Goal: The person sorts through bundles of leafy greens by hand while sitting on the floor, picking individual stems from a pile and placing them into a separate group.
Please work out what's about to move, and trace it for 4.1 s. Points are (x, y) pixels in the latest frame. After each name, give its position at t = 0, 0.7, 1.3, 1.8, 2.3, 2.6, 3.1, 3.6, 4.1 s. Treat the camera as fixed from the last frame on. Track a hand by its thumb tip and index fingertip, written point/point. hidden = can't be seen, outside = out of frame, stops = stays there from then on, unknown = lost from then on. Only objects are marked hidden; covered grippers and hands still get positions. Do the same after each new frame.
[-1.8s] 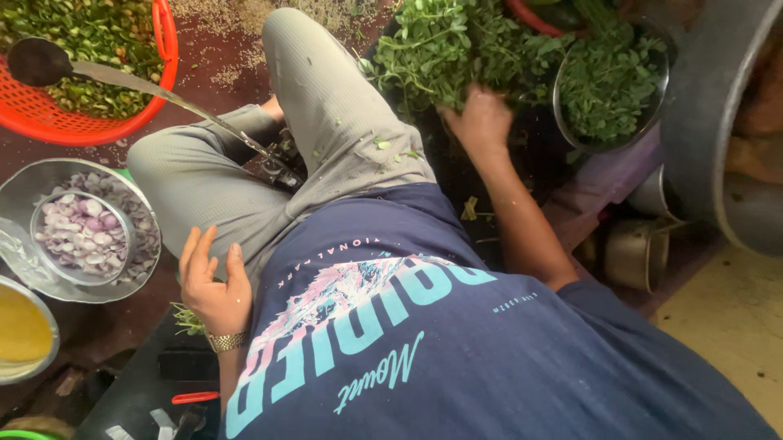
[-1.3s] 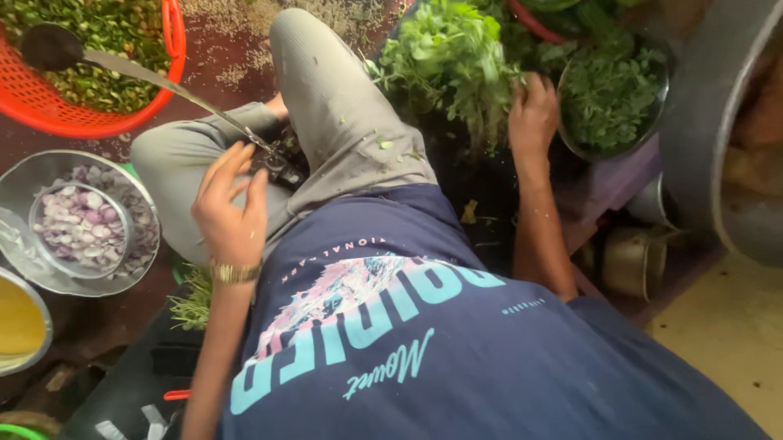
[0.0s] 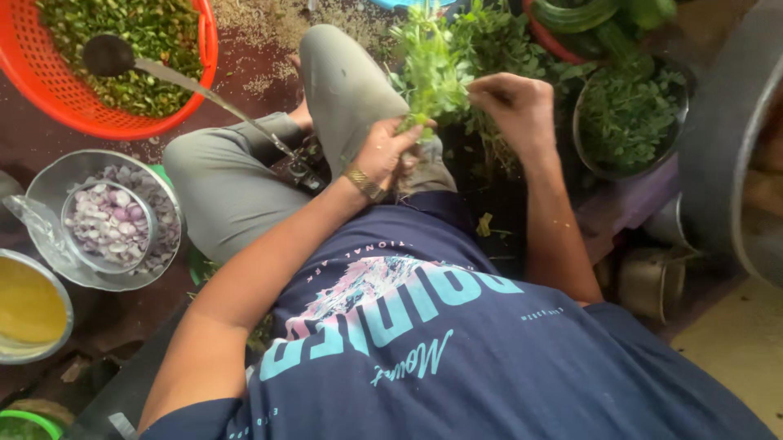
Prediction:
bunch of leafy greens: (427, 76) (355, 84) (357, 68) (391, 65) (367, 76) (397, 80) (363, 75) (384, 57) (511, 3)
left hand: (419, 127)/(428, 128) (363, 121)/(377, 123) (354, 120)/(373, 119) (384, 142)/(380, 132) (377, 129)/(364, 119) (380, 150)/(376, 129) (371, 123)/(368, 116) (383, 125)/(384, 99) (355, 180)/(347, 154)
right hand: (470, 96)/(471, 82) outside (436, 76)/(435, 66) (437, 78)/(425, 64) (395, 100)/(402, 98) (357, 131)/(366, 120) outside (387, 124)/(394, 130) (502, 57)/(484, 60)

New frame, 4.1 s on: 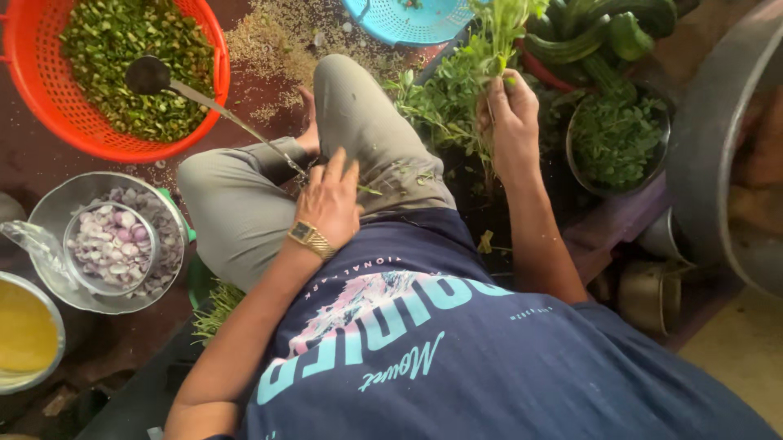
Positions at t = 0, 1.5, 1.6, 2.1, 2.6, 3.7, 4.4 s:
bunch of leafy greens: (504, 31) (360, 72) (356, 75) (400, 65) (428, 83) (450, 133) (552, 97)
left hand: (362, 193)/(354, 168) (388, 129)/(398, 127) (396, 133)/(401, 135) (391, 123)/(397, 133) (403, 133)/(402, 139) (417, 157)/(409, 166) (386, 144)/(386, 167)
right hand: (498, 77)/(481, 81) (396, 152)/(399, 153) (406, 136)/(417, 125) (411, 125)/(406, 121) (414, 110)/(420, 121) (438, 151)/(436, 145) (530, 108)/(532, 110)

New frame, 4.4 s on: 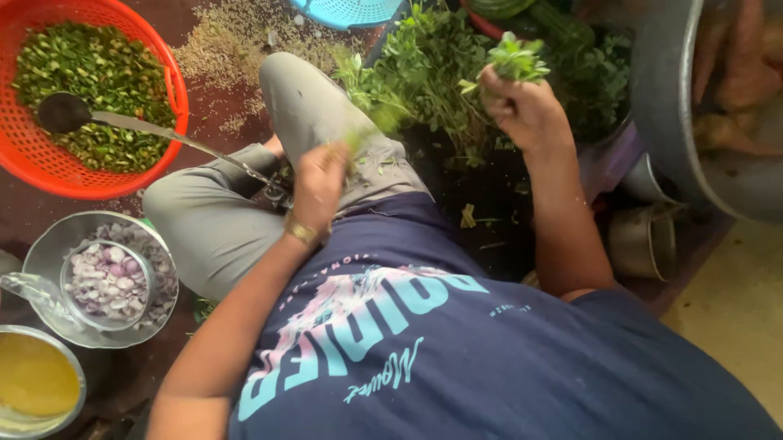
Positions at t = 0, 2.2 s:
left hand: (347, 141)/(354, 164) (278, 333)/(250, 354)

